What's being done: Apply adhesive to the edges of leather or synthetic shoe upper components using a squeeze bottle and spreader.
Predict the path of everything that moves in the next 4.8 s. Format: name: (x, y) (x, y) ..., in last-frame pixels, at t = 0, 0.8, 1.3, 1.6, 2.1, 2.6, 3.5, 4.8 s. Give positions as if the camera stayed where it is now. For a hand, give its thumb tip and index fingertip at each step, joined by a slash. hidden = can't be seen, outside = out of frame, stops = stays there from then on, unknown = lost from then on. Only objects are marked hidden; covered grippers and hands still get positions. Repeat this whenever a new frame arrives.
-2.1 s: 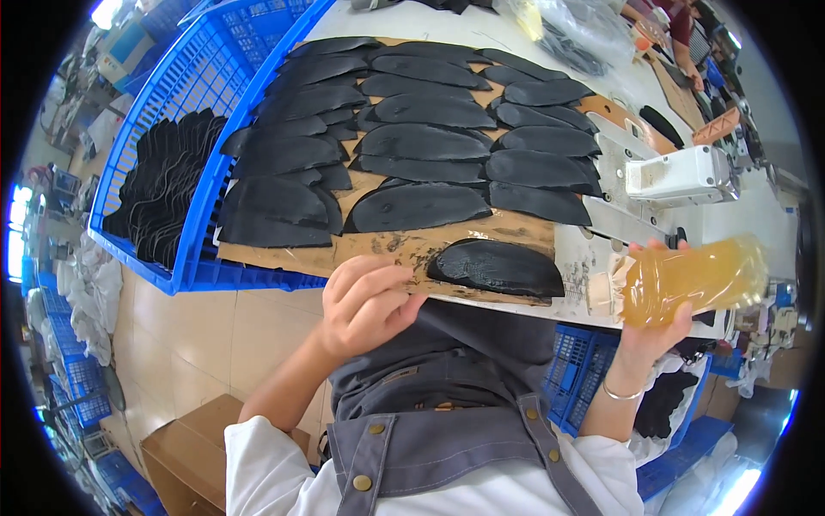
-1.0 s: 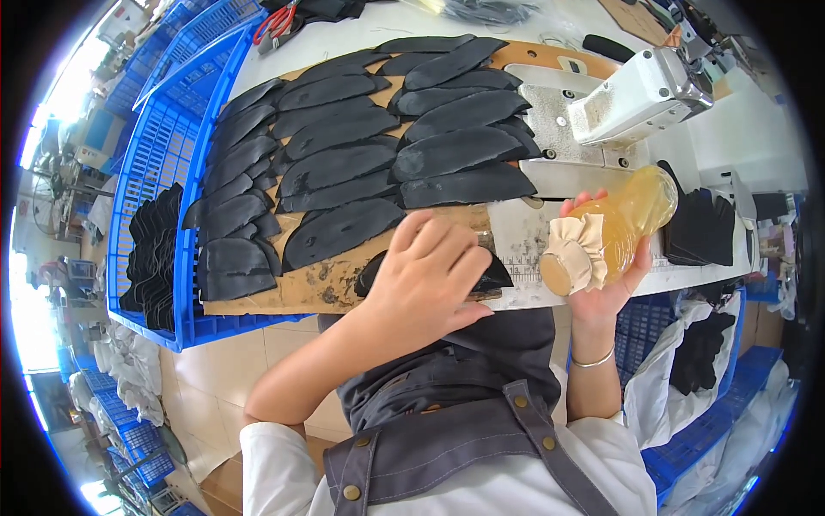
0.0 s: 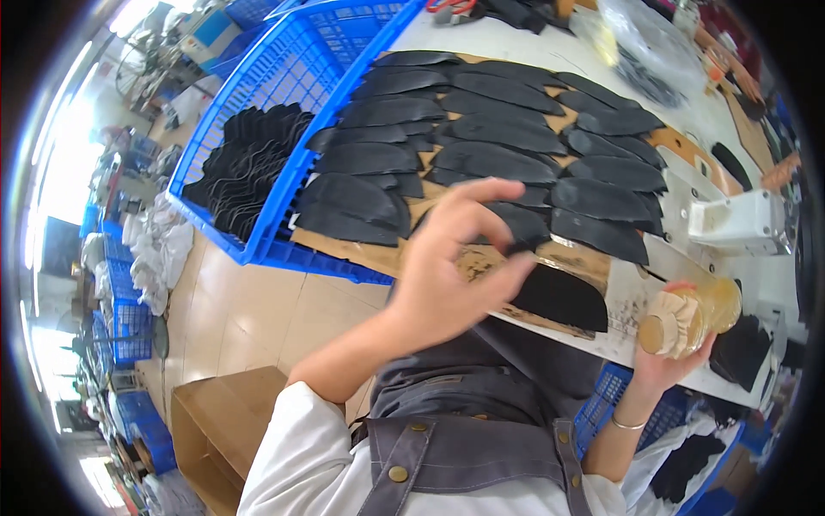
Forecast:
bottle of yellow glue: (691, 316) (691, 310) (692, 315) (686, 312) (615, 267) (664, 282) (682, 325) (691, 318)
black half-moon leather piece: (500, 227) (347, 223) stops
black half-moon leather piece: (557, 295) (557, 295) (557, 295) (557, 295) (557, 295) (557, 295) (557, 295) (538, 292)
left hand: (515, 265)/(503, 249) (363, 254)/(354, 251) (356, 239)/(344, 238) (429, 297)/(445, 284) (471, 301)/(481, 287) (470, 299)/(479, 289) (467, 301)/(476, 286) (578, 342)/(595, 314)
right hand: (712, 335)/(696, 282) (711, 327)/(694, 278) (711, 331)/(695, 281) (708, 334)/(693, 278) (519, 307)/(565, 215) (575, 309)/(604, 250) (608, 337)/(639, 282) (711, 335)/(699, 286)

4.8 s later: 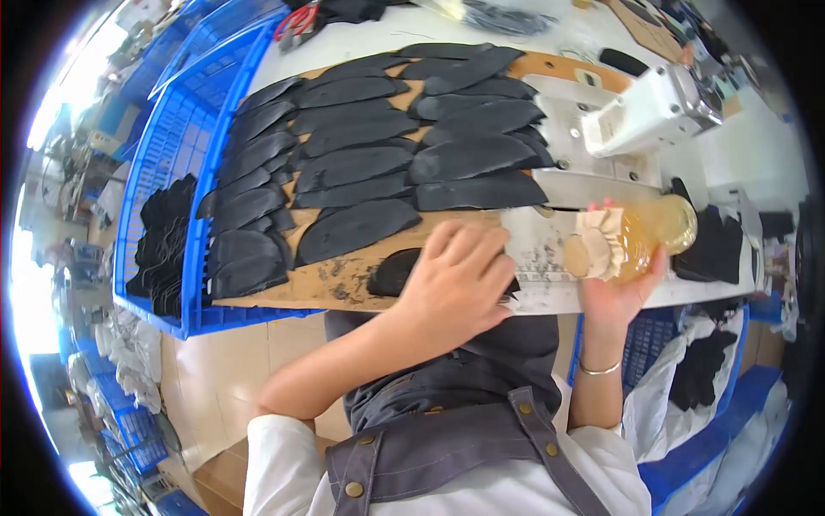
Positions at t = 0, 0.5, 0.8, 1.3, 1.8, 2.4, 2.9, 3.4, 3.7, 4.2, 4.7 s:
bottle of yellow glue: (632, 239) (638, 234) (636, 237) (632, 236) (630, 237) (629, 236) (627, 235) (633, 236) (645, 249) (432, 217) (557, 224)
black half-moon leather piece: (441, 273) (441, 275) (299, 251) (233, 81) (378, 66) (376, 70) (365, 64) stops
left hand: (500, 310)/(503, 277) (478, 277)/(461, 260) (271, 240)/(265, 236) (208, 47)/(209, 49) (389, 41)/(373, 40) (391, 65)/(373, 50) (385, 22)/outside (324, 152)/(329, 116) (375, 304)/(371, 282) (381, 302)/(379, 291) (378, 301)/(377, 291)
right hand: (662, 248)/(628, 202) (663, 242)/(629, 202) (662, 246)/(634, 204) (659, 243)/(633, 204) (657, 248)/(629, 206) (656, 245)/(625, 205) (655, 243)/(626, 204) (661, 244)/(634, 204) (649, 277)/(637, 191) (389, 301)/(370, 218) (486, 284)/(487, 215)

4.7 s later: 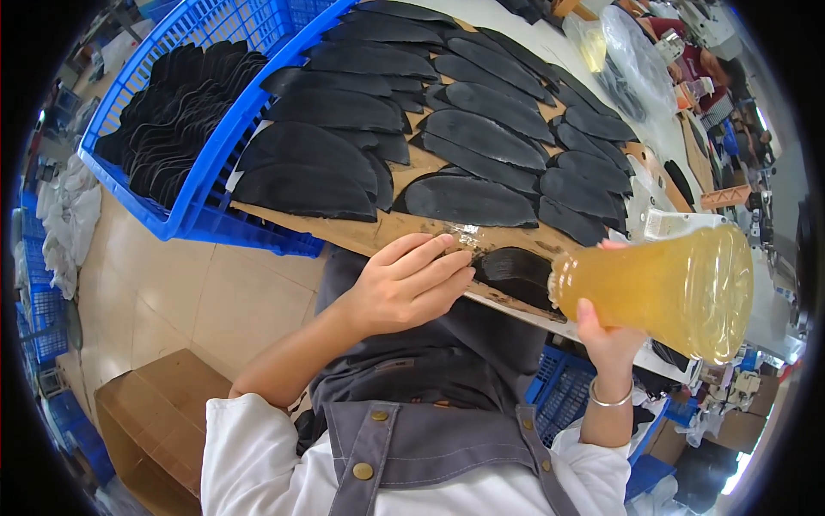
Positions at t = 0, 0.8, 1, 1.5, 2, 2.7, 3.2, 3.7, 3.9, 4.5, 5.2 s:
bottle of yellow glue: (655, 286) (649, 312) (681, 334) (654, 323) (656, 340) (673, 332) (650, 317) (645, 314) stops
black half-moon leather piece: (522, 277) (522, 277) (522, 277) (522, 277) (522, 277) (522, 277) (522, 277) (507, 281) (509, 282) (505, 236) (427, 37)
left hand: (451, 281)/(466, 273) (449, 280)/(465, 271) (453, 286)/(463, 275) (523, 306)/(543, 283) (444, 274)/(466, 267) (488, 291)/(500, 273) (538, 322)/(573, 270) (550, 325)/(571, 301) (559, 312)/(577, 290) (546, 260)/(543, 250) outside/(451, 0)
right hand: (574, 305)/(608, 256) (571, 318)/(612, 268) (636, 333)/(670, 298) (665, 346)/(660, 294) (581, 350)/(638, 281) (687, 357)/(687, 308) (665, 341)/(662, 292) (661, 336)/(655, 289) (661, 334)/(655, 289) (661, 330)/(651, 286) unknown

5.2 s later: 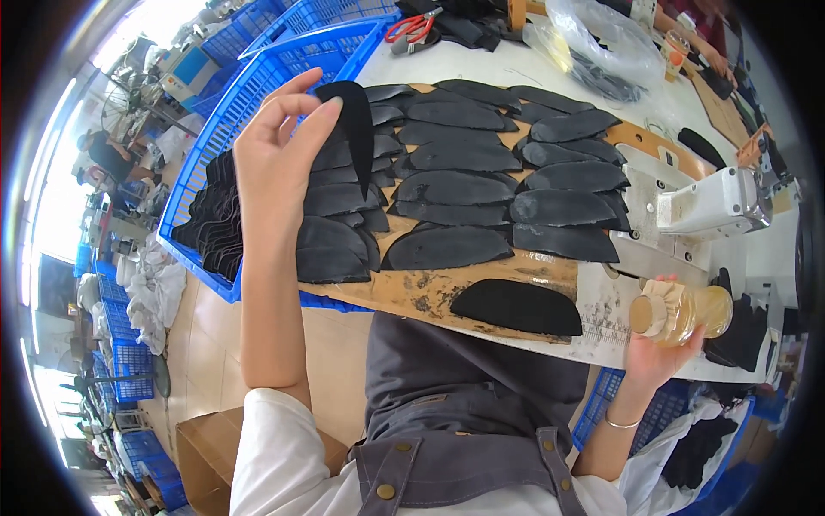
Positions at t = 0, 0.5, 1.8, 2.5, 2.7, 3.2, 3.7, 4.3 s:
bottle of yellow glue: (680, 310) (681, 310) (679, 310) (581, 274) (557, 280) (631, 296) (596, 322) (719, 337)
black half-moon leather piece: (356, 129) (423, 121) (454, 145) stops
left hand: (334, 107)/(328, 113) (437, 88)/(425, 88) (464, 146)/(474, 113) (455, 320)/(450, 308) (456, 320)/(451, 310) (453, 319)/(450, 313) (452, 319)/(451, 311) (459, 325)/(443, 308)

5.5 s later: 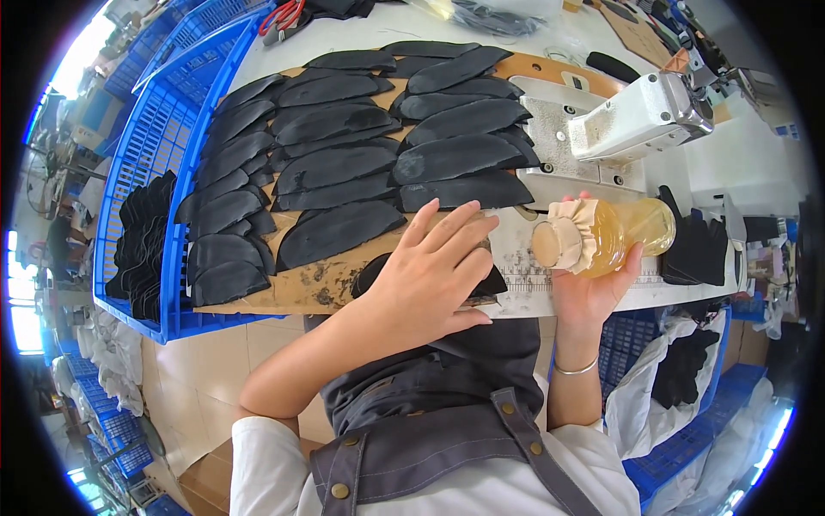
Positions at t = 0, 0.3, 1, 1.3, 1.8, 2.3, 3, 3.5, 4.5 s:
bottle of yellow glue: (606, 235) (606, 236) (610, 233) (608, 230) (606, 229) hidden hidden hidden (478, 246)
black half-moon leather piece: (429, 276) (430, 277) (379, 280) (180, 214) (351, 194) (357, 190) (343, 200) stops
left hand: (477, 312)/(474, 278) (483, 298)/(479, 265) (404, 287)/(377, 281) (191, 232)/(176, 242) (367, 204)/(345, 200) (362, 210)/(342, 201) (378, 220)/(330, 154) (355, 267)/(355, 235) (365, 307)/(364, 297)

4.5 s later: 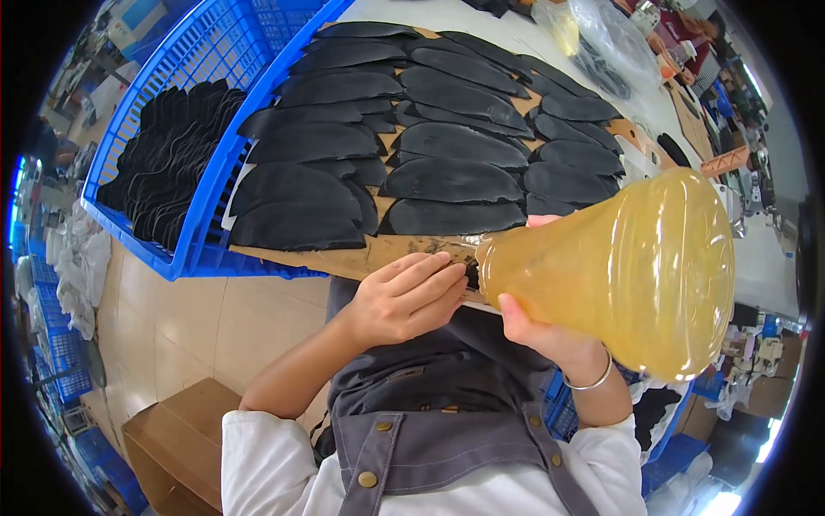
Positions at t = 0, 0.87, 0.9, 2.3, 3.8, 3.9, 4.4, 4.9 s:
bottle of yellow glue: (612, 268) (617, 300) (622, 303) hidden (651, 293) stops
black half-moon leather piece: (472, 275) (472, 275) (472, 275) (472, 275) (375, 150) (463, 138) (553, 170) (566, 241)
left hand: (450, 293)/(460, 284) (442, 295)/(454, 285) (442, 294)/(454, 284) (541, 318)/(564, 281) (507, 176)/(498, 165) (556, 171)/(541, 159) (598, 196)/(592, 188) (581, 249)/(604, 204)
right hand: (505, 298)/(533, 231) (521, 312)/(555, 236) (528, 316)/(563, 243) unknown

